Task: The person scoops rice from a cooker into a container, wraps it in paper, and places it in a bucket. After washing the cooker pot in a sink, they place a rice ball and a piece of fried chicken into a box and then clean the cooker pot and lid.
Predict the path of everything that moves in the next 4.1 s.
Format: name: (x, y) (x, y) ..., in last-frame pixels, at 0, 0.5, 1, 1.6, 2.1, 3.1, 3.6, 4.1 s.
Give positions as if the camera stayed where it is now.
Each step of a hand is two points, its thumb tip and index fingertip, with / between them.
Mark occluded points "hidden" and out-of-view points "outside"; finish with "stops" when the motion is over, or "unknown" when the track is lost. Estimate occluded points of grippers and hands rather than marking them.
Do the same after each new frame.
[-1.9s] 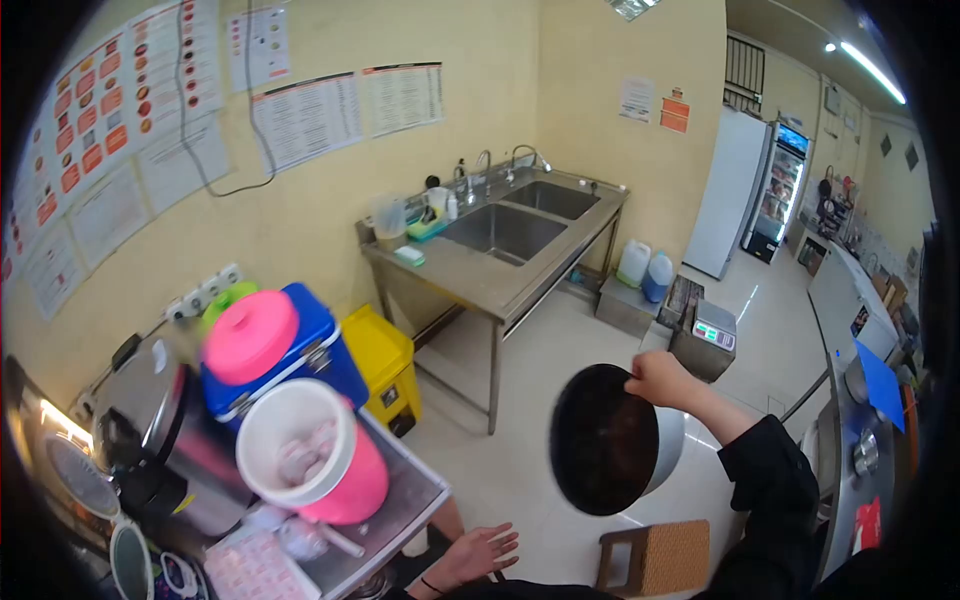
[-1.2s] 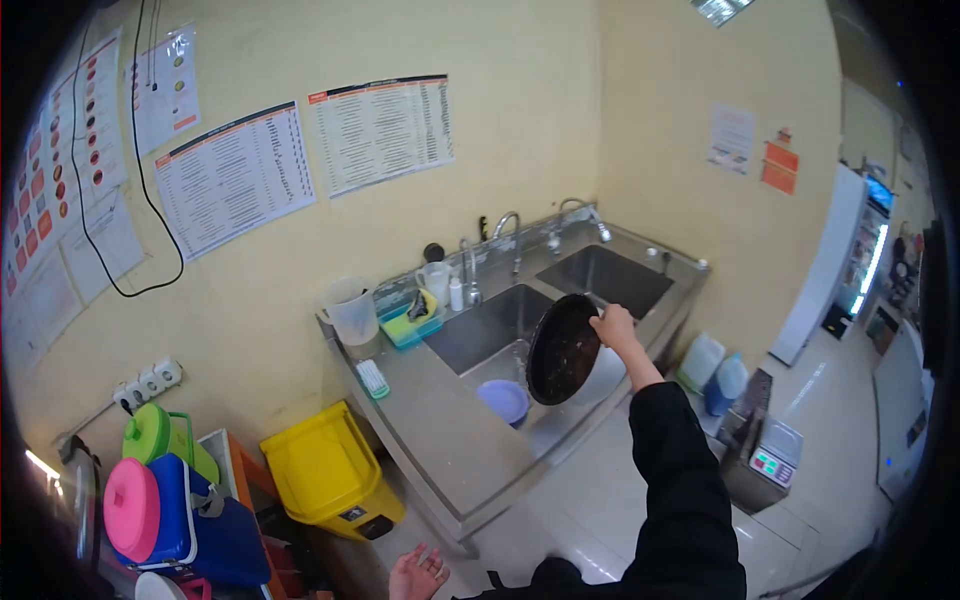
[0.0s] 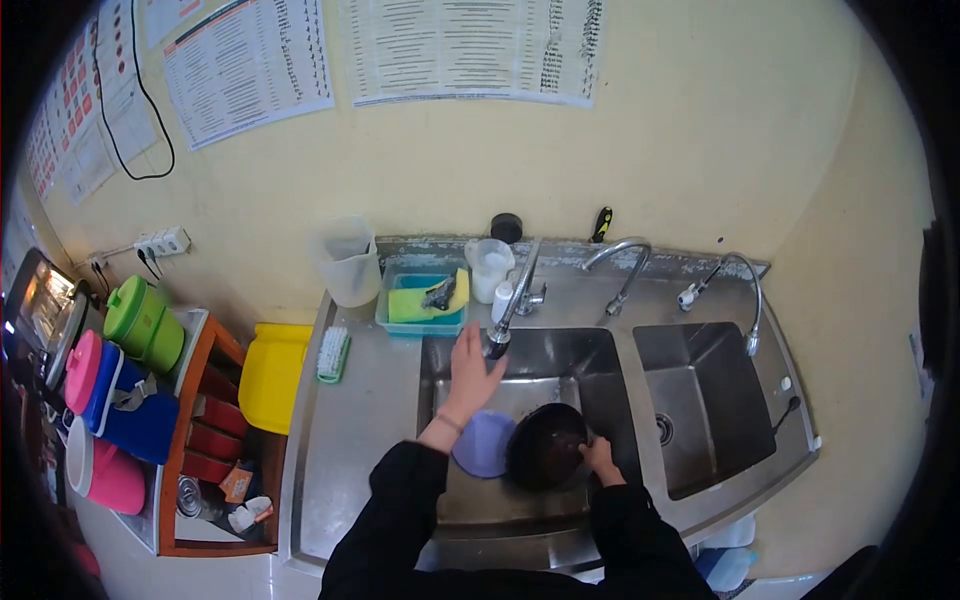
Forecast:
flexible chrome faucet spout: (511, 304) (564, 293) (567, 296) (566, 290) hidden hidden hidden hidden
round pink bucket lid: (82, 371) (82, 371) (82, 371) (82, 371) (82, 371) (88, 371) (84, 453) (96, 457)
left hand: (499, 362)/(475, 328) (573, 359)/(565, 330) (571, 362)/(561, 329) (560, 365)/(540, 330) (282, 570)/(260, 558) outside (168, 589)/(168, 587) (160, 575)/(161, 573)
right hand: (579, 448)/(587, 448) (577, 424)/(582, 428) (550, 305)/(542, 290) (546, 343)/(548, 333) (536, 347)/(568, 321) (70, 380)/(67, 357) (68, 458)/(60, 447) (76, 439)/(69, 412)

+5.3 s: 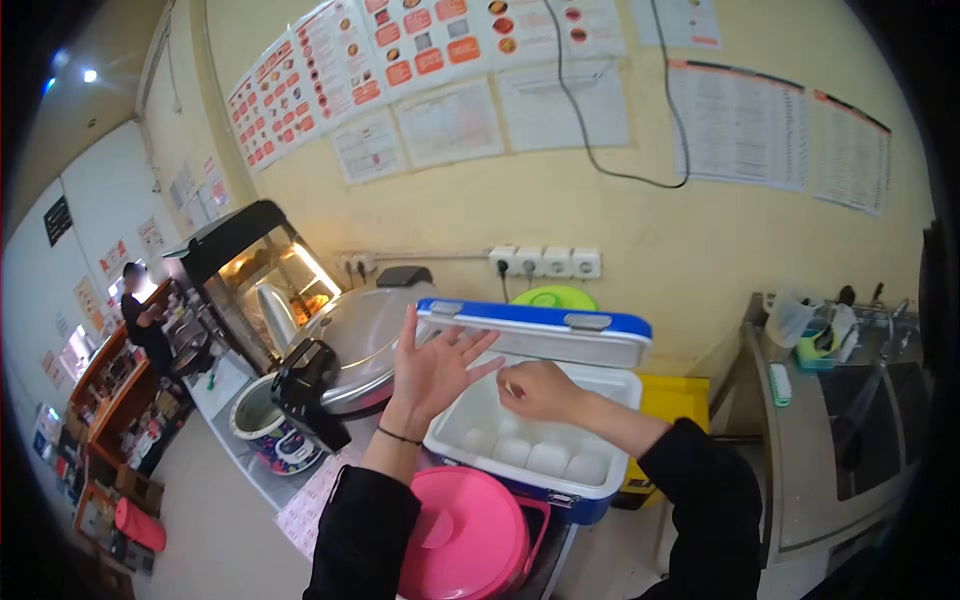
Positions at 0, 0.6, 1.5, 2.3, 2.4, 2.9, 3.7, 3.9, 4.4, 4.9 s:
blue cooler lid: (535, 325) (534, 332) (519, 409) (414, 432) (414, 432) hidden hidden hidden hidden hidden
white wrapped rice ball: (511, 451) (508, 458) (519, 579) (241, 462) (235, 448) (222, 409) stops
left hand: (410, 307)/(480, 315) (411, 318)/(479, 320) (397, 408)/(437, 409) outside outside (237, 590)/(242, 596) (253, 447)/(255, 449) (252, 452)/(253, 454) (233, 435)/(234, 437) (159, 414)/(163, 413)
right hand: (505, 411)/(508, 397) (474, 454)/(487, 440) outside/(518, 547) (229, 462)/(243, 456) (221, 446)/(236, 439) (211, 401)/(215, 399) (257, 444)/(264, 444) (252, 445)/(260, 443) (232, 443)/(244, 439) (187, 427)/(197, 421)

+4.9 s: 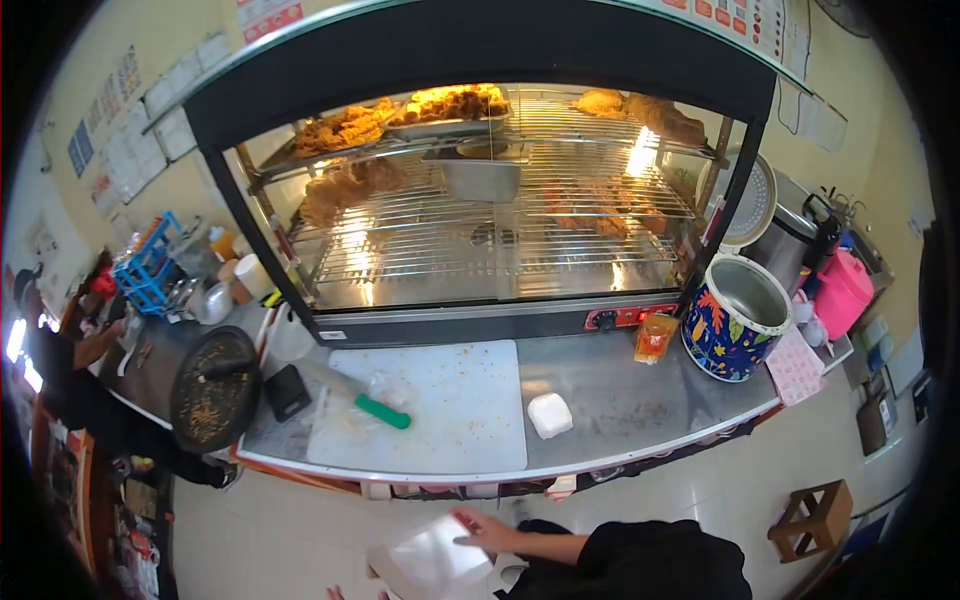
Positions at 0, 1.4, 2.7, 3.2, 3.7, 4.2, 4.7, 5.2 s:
white wrapped rice ball: (549, 415) (549, 415) (445, 402) (444, 403) (459, 394) stops
red and white takeout box: (435, 559) (450, 379) (455, 377) stops
clear plastic bag: (354, 412) (354, 412) (354, 412) (338, 418) (345, 414) (564, 326) (620, 314) (648, 369)
sliding glass door with red handle: (615, 202) (615, 202) (615, 202) (615, 202) (615, 202) (618, 192) (453, 203) (453, 203)
left hand: (387, 591)/(359, 580) (393, 406)/(381, 409) (409, 396)/(419, 405) (377, 410)/(361, 411) (332, 381)/(328, 382) (496, 352)/(482, 352) (576, 351)/(566, 343) (636, 350)/(634, 361)
right hand: (453, 543)/(449, 512) (612, 415)/(594, 392) (451, 401)/(446, 399) (449, 397)/(449, 394) (452, 376)/(448, 374) (701, 233)/(717, 220) (676, 272)/(663, 268) (642, 360)/(645, 360)

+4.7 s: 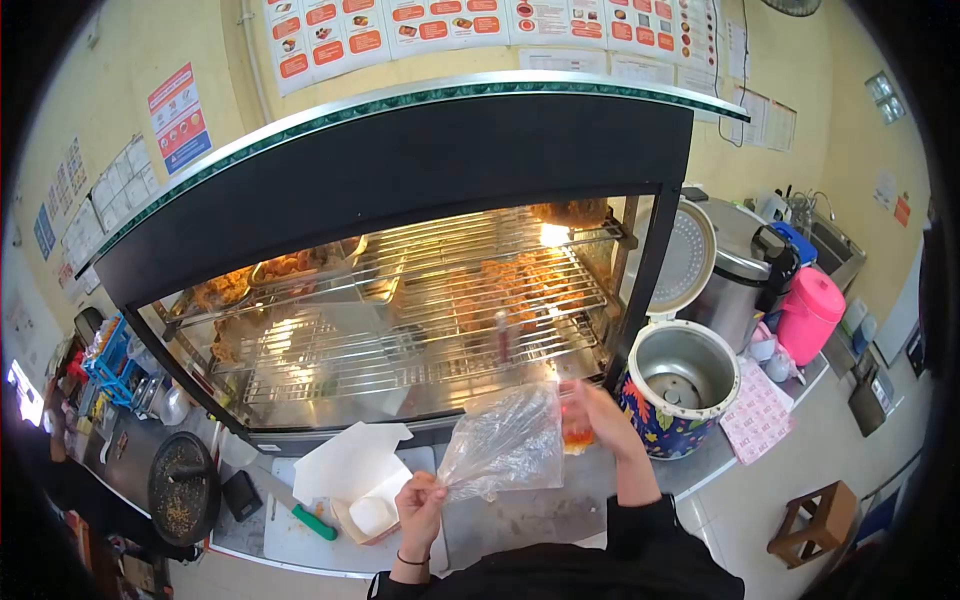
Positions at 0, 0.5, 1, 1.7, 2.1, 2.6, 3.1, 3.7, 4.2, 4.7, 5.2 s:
clear plastic bag: (506, 442) (548, 486) (574, 448) (571, 303) (578, 308) (410, 486) (392, 482) (328, 486) (350, 478) (281, 460) (292, 475)
sliding glass door with red handle: (393, 330) (393, 330) (393, 330) (393, 330) (393, 330) (393, 330) (393, 330) (340, 349) (431, 320) (485, 311) (485, 311)
left hand: (446, 494)/(437, 487) (526, 476)/(527, 484) (576, 488)/(568, 484) (401, 529)/(387, 519) (361, 530)/(356, 527) (370, 535)/(370, 524) (341, 525)/(328, 511) (243, 484)/(234, 483) (349, 496)/(337, 488) (267, 472)/(243, 480) (347, 508)/(355, 513)
right hand: (563, 399)/(554, 388) (534, 485)/(539, 483) (566, 461)/(561, 445) (563, 303)/(568, 285) (568, 315)/(576, 297) (386, 498)/(394, 470) (376, 504)/(364, 477) (393, 356)/(388, 311) (519, 325)/(573, 288) (454, 441)/(458, 440) (417, 470)/(426, 470)

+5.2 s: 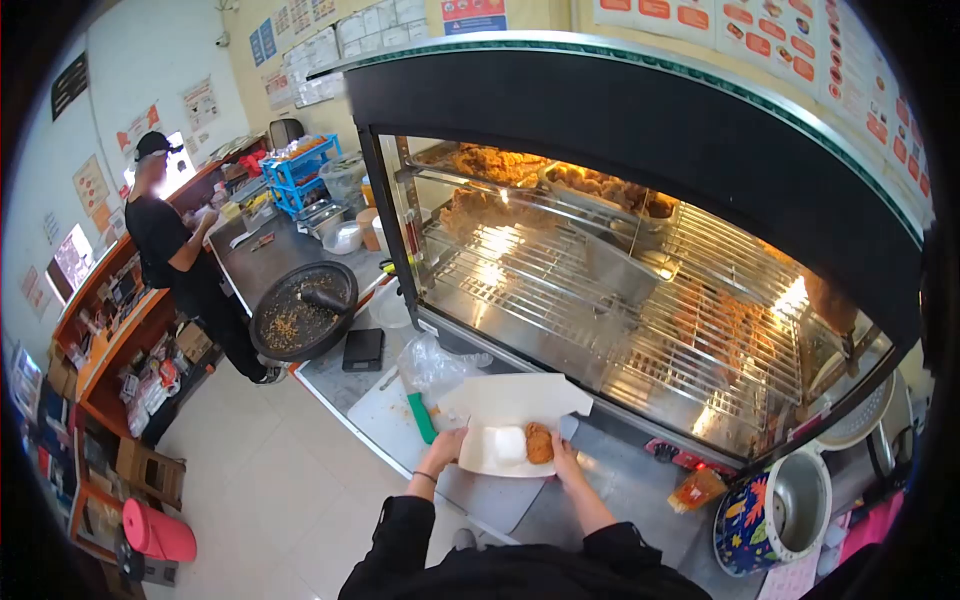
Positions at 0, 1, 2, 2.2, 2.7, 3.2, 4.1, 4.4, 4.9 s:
red and white takeout box: (510, 433) (210, 342) (240, 249) (234, 247) (233, 244) (235, 242) hidden hidden hidden
left hand: (470, 429)/(470, 436) (174, 393)/(189, 391) (206, 375)/(209, 383) (207, 366)/(208, 374) (225, 268)/(226, 263) (225, 267)/(226, 260) (338, 545)/(336, 546) unknown
right hand: (555, 436)/(555, 438) (232, 340)/(229, 338) (243, 251)/(258, 254) (234, 252)/(247, 251) (231, 260)/(235, 257) (214, 269)/(218, 258) outside unknown

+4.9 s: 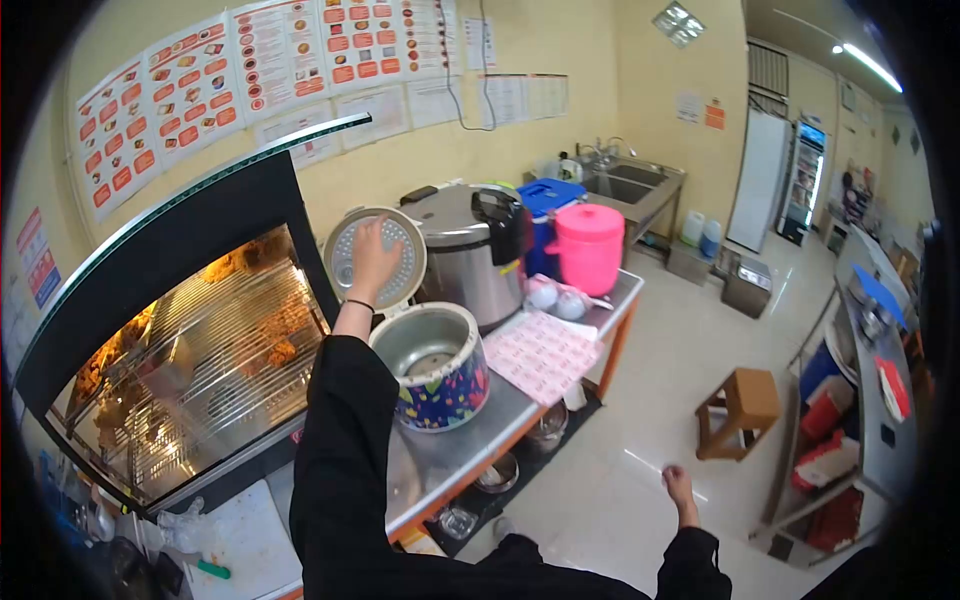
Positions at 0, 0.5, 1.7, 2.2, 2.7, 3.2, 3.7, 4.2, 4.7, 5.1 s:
blue floral rice cooker: (432, 367) (432, 367) (437, 349) (422, 295) (389, 238) (378, 209) (388, 193) stops
white rice cooker lid: (375, 258) (375, 266) (429, 344) (431, 260) (394, 191) (372, 170) (380, 165) stops
left hand: (400, 243)/(385, 218) (378, 210)/(365, 205) (431, 416)/(447, 409) (438, 365)/(444, 352) (416, 302)/(407, 300) (412, 257)/(406, 253) (429, 246)/(432, 250) (352, 291)/(354, 293) (363, 264)/(355, 272) (365, 265)/(357, 275)
right hand: (663, 475)/(662, 476) (510, 287)/(506, 287) (423, 334)/(429, 325) (422, 243)/(427, 231) (375, 175)/(381, 163) (357, 155)/(362, 144) (385, 145)/(365, 141) (394, 136)/(371, 131) stops

